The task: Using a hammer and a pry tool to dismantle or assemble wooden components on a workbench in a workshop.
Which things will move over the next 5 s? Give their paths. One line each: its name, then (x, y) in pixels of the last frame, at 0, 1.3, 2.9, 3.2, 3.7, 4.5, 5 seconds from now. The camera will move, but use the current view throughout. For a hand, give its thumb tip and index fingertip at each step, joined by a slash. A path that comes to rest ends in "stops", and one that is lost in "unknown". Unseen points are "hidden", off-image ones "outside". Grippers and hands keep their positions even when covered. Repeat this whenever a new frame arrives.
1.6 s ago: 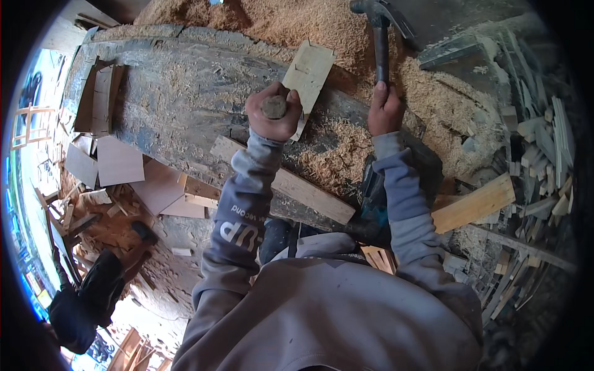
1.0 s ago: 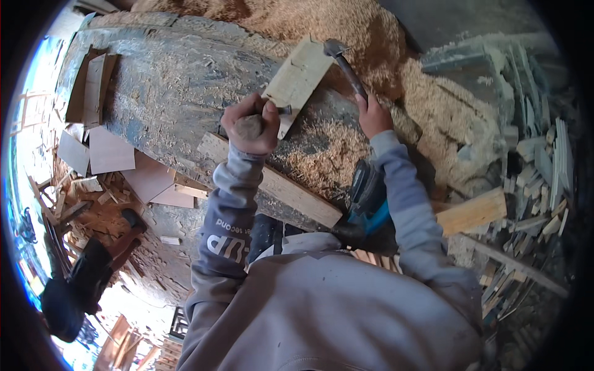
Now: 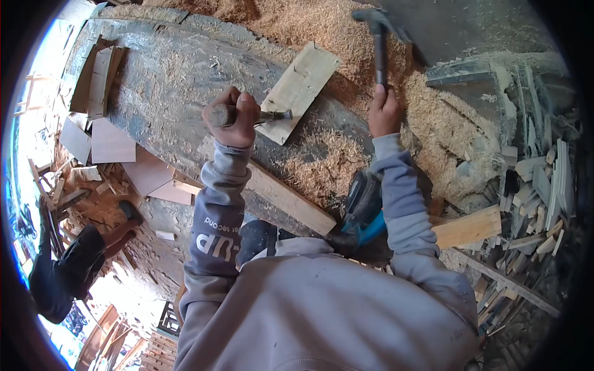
claw hammer with metal pipe handle: (381, 56) (346, 37) (343, 45) (351, 60) (355, 49) (343, 48) (356, 111)
claw hammer with wooden handle: (249, 117) (262, 110) (248, 83) (246, 81) (249, 80) (262, 74) (256, 64)
short pale board with nails: (297, 91) (297, 91) (302, 83) (302, 83) (304, 80) (303, 80) (300, 87)
left hand: (244, 92)/(243, 113) (276, 91)/(267, 106) (258, 58)/(253, 74) (260, 59)/(254, 73) (255, 55)/(254, 71) (272, 53)/(269, 64) (266, 56)/(260, 70)
right hand: (375, 89)/(377, 96) (361, 56)/(368, 70) (353, 51)/(359, 63) (363, 64)/(367, 77) (364, 61)/(367, 71) (347, 70)/(354, 80) (350, 133)/(355, 135)

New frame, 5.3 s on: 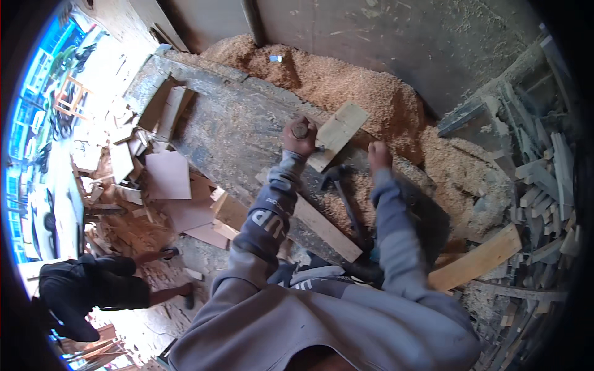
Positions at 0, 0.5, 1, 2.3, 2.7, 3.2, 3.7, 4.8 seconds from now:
claw hammer with wooden handle: (301, 134) (218, 130) (206, 151) stops
short pale board with nails: (336, 135) (331, 137) (349, 103) (308, 127) (328, 133) (339, 118) (340, 113) (338, 107)
left hand: (312, 124)/(309, 131) (167, 125)/(179, 130) (208, 182)/(213, 179) (304, 123)/(299, 116) (326, 116)/(317, 120) (316, 133)/(309, 136) (323, 121)/(317, 117) (333, 121)/(326, 117)
right hand: (368, 143)/(372, 144) (346, 127)/(356, 134) (351, 107)/(360, 109) (335, 145)/(330, 153) (337, 137)/(338, 135) (352, 123)/(356, 129) (355, 122)/(356, 129) (343, 210)/(352, 204)

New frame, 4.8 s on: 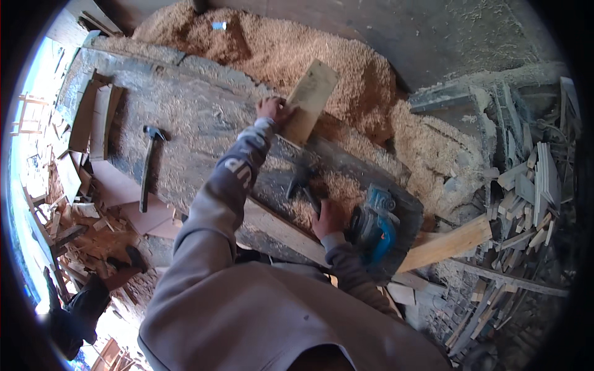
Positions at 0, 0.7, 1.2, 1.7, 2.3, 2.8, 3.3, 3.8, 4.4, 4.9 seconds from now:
short pale board with nails: (307, 102) (295, 107) (294, 109) (290, 110) (295, 148) (312, 146) (317, 131) (324, 124) (323, 119) (309, 121)
left hand: (296, 107)/(286, 100) (297, 121)/(293, 103) (283, 106)/(269, 98) (279, 103)/(263, 105) (317, 117)/(303, 106) (335, 126)/(329, 121) (347, 114)/(344, 113) (323, 139)/(297, 118) (316, 140)/(307, 145) (288, 140)/(285, 140)

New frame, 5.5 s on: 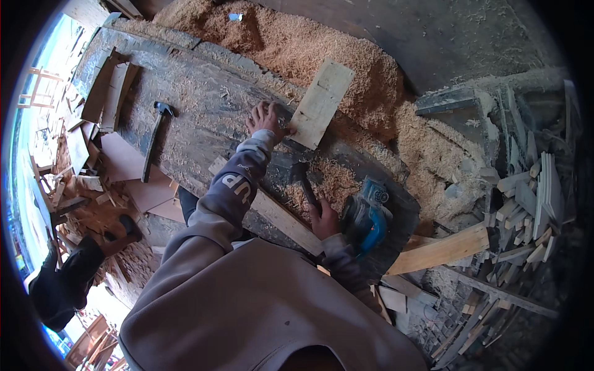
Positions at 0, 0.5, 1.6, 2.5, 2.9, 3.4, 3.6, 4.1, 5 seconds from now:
claw hammer with metal pipe handle: (310, 195) (351, 128) (325, 123) (335, 123) (341, 114) (356, 100) (357, 108) (330, 117) (352, 103)
short pale board with nails: (319, 104) (317, 113) (307, 121) (311, 121) (310, 123) (313, 121) stops
left hand: (292, 133)/(275, 101) (283, 138)/(287, 122) (290, 139)/(273, 119) (291, 139)/(290, 122) (288, 142)/(291, 123) stops
right hand: (310, 205)/(316, 203) (332, 132)/(342, 140) (310, 134)/(328, 137) (337, 135)/(336, 145) (343, 125)/(341, 139) (353, 123)/(348, 134) (344, 122)/(340, 131) (333, 121)/(334, 133) (342, 120)/(340, 130)

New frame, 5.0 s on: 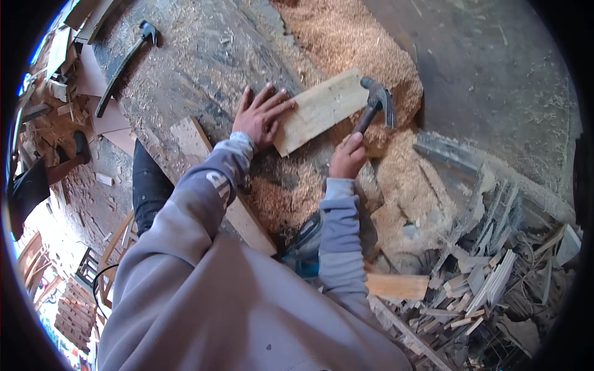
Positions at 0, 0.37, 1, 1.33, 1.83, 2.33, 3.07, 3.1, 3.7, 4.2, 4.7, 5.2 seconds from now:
claw hammer with metal pipe handle: (368, 117) (365, 119) (359, 115) (388, 86) (372, 76) (380, 149) (375, 157) (375, 157) (376, 166) (311, 191) (311, 248) (298, 251)
short pale board with nails: (317, 111) (319, 111) (320, 110) (323, 109) (322, 113) (332, 122) (333, 124) (334, 124) (334, 121) (277, 104) (273, 98) (226, 173)
left hand: (275, 120)/(292, 102) (274, 119)/(293, 99) (276, 119)/(295, 100) (277, 119)/(296, 99) (281, 116)/(285, 92) (324, 72)/(315, 68) (333, 148)/(351, 127) (333, 148)/(351, 127) (313, 132)/(307, 113) (277, 116)/(265, 95) (253, 123)/(250, 92) (207, 166)/(227, 175)
right hand: (348, 130)/(339, 138) (355, 129)/(340, 134) (346, 125)/(339, 133) (367, 94)/(371, 107) (364, 91)/(371, 84) (362, 152)/(366, 157) (357, 158)/(365, 160) (357, 157)/(365, 159) (365, 160)/(365, 161) (310, 180)/(310, 178) (315, 236)/(315, 231) (304, 243)/(300, 238)

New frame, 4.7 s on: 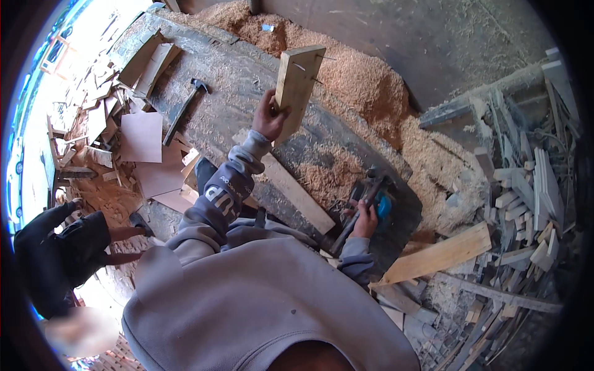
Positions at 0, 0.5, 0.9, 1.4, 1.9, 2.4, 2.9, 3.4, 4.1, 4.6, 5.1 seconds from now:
claw hammer with metal pipe handle: (362, 210) (352, 216) (351, 218) (327, 184) (322, 178) (322, 178) (326, 170) (324, 156) (269, 159) (264, 142) (264, 127)
short pale board with nails: (296, 91) (279, 156) (277, 169) (278, 167) (272, 159) (247, 156) (248, 155) (251, 154) (252, 152) (265, 160) (270, 160)
long narrow wooden plank: (286, 184) (286, 184) (286, 184) (286, 184) (286, 182) (268, 169) stops
left hand: (289, 109)/(283, 92) (264, 157)/(280, 155) (252, 172)/(272, 176) (271, 171)/(261, 173) (263, 162)/(250, 154) (248, 164)/(233, 145) (248, 166)/(232, 146) (252, 168)/(235, 147) (246, 160)/(245, 144) (272, 112)/(276, 111) (269, 119)/(271, 119)
right hand: (362, 200)/(361, 198) (354, 207)/(351, 207) (348, 211)/(345, 213) (323, 196)/(329, 186) (297, 207)/(307, 185) (287, 190)/(288, 164) (322, 177)/(333, 168) (321, 150)/(322, 146) (265, 169)/(266, 165) (260, 151)/(258, 151) (266, 125)/(268, 126)

